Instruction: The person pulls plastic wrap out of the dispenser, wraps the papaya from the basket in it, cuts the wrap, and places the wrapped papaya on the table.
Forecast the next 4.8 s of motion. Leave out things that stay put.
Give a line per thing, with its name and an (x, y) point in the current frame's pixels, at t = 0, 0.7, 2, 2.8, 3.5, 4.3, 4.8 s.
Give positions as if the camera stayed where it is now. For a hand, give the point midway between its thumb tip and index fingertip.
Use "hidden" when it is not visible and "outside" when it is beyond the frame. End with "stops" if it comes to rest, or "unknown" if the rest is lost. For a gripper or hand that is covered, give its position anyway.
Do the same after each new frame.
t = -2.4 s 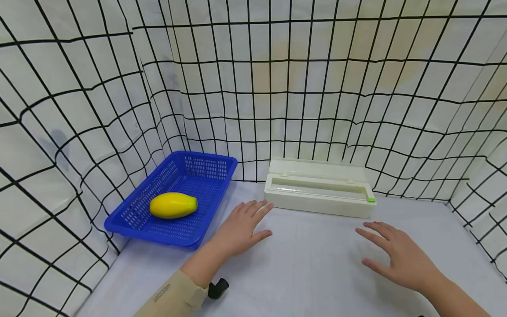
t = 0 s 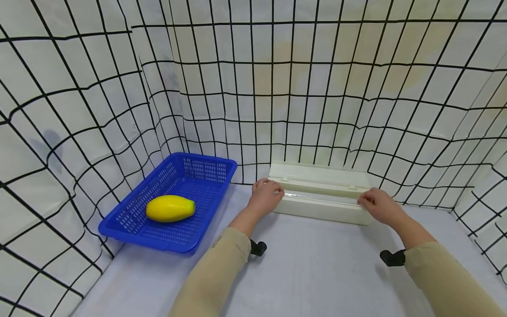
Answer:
clear plastic wrap sheet: (320, 198) (321, 197) (322, 194) (324, 191) (324, 186) (327, 182) (329, 179)
left hand: (273, 192) (276, 191) (273, 184) (274, 179) (271, 172) (272, 164) (273, 159)
right hand: (348, 202) (349, 197) (352, 194) (357, 187) (360, 178) (368, 170) (374, 163)

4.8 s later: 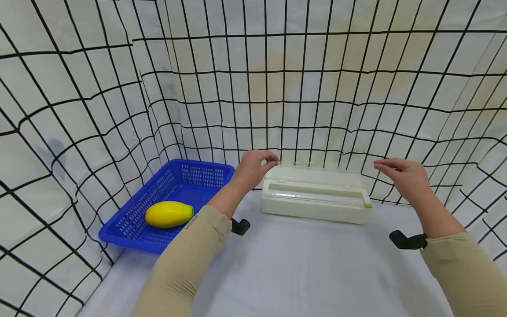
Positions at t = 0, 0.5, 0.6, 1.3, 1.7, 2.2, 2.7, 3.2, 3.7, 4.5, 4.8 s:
clear plastic wrap sheet: (322, 180) (324, 176) (324, 176) (325, 173) (326, 183) (323, 215) (320, 236) (316, 242) stops
left hand: (268, 162) (269, 157) (269, 155) (267, 151) (264, 172) (260, 223) (257, 264) (257, 272) (260, 273) (261, 266) (258, 263)
right hand: (365, 164) (369, 159) (370, 158) (378, 155) (384, 177) (378, 238) (363, 282) (354, 291) (350, 292) (350, 275) (350, 275)

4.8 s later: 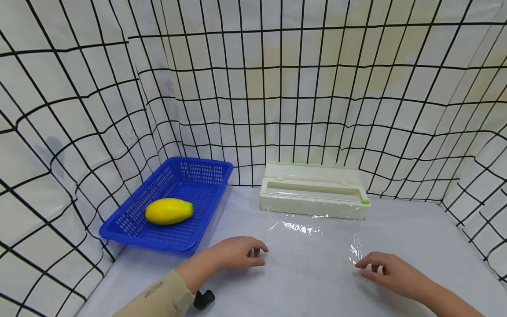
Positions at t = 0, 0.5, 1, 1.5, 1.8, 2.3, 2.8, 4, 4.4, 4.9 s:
yellow papaya: (169, 211) (169, 211) (169, 211) (169, 211) (169, 211) (169, 211) (169, 211) (174, 207) (189, 185) (243, 185)
left hand: (257, 258) (250, 257) (243, 240) (222, 205) (205, 202) (181, 203) (175, 200) (175, 202) (187, 179) (238, 180)
right hand: (347, 269) (347, 277) (348, 258) (355, 221) (356, 209) (353, 203) stops

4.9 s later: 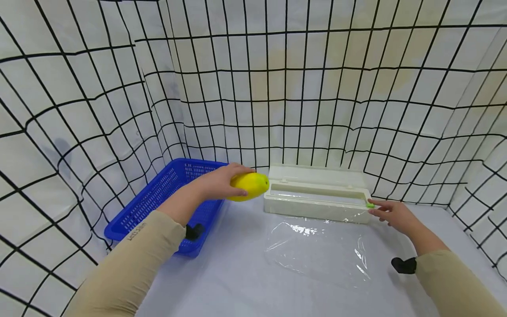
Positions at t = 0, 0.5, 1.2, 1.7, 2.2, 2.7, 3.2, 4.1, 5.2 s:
yellow papaya: (246, 187) (298, 216) (317, 230) (318, 230) (317, 229) stops
clear plastic wrap sheet: (318, 245) (318, 245) (318, 245) (318, 245) (318, 245) (318, 245) (318, 245) (317, 245) (319, 225)
left hand: (242, 182) (293, 213) (315, 227) (316, 226) (310, 224) (273, 255) (255, 257) (256, 253) (262, 220)
right hand: (357, 207) (357, 206) (356, 206) (358, 205) (364, 206) (353, 247) (352, 291) (354, 282) (356, 231)

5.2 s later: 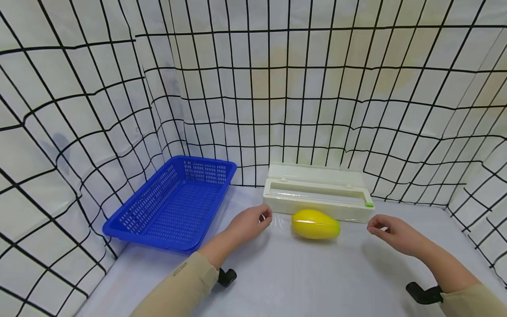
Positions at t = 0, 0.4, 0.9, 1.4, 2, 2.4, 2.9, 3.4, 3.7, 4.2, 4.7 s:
yellow papaya: (315, 225) (315, 225) (315, 225) (315, 225) (317, 222) (317, 221) (315, 220) (315, 219) (317, 222) (320, 220) (320, 215)
clear plastic wrap sheet: (318, 225) (319, 217) (318, 220) (319, 222) (322, 221) (320, 221) (316, 220) (317, 219) (318, 220) (320, 219) (320, 213)
left hand: (261, 218) (265, 209) (265, 214) (272, 209) (297, 225) (296, 223) (294, 220) (295, 222) (297, 223) (302, 219) (302, 213)
right hand: (356, 231) (354, 219) (350, 226) (351, 227) (355, 220) (327, 220) (312, 228) (312, 224) (314, 223) (316, 218) (318, 208)

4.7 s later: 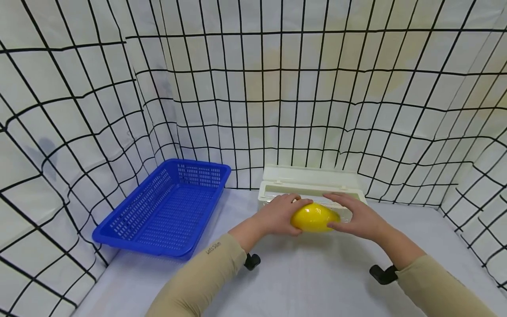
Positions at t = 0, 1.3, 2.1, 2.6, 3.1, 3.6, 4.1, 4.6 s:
yellow papaya: (315, 217) (314, 202) (314, 199) (314, 195) (317, 186) (319, 176) (322, 165) (323, 165)
clear plastic wrap sheet: (315, 216) (314, 202) (314, 199) (314, 195) (317, 188) (319, 179) (321, 171) (322, 171)
left hand: (297, 216) (296, 201) (295, 197) (293, 194) (293, 185) (294, 175) (297, 163) (297, 165)
right hand: (312, 210) (305, 201) (311, 201) (312, 195) (314, 188) (317, 176) (320, 165) (322, 166)

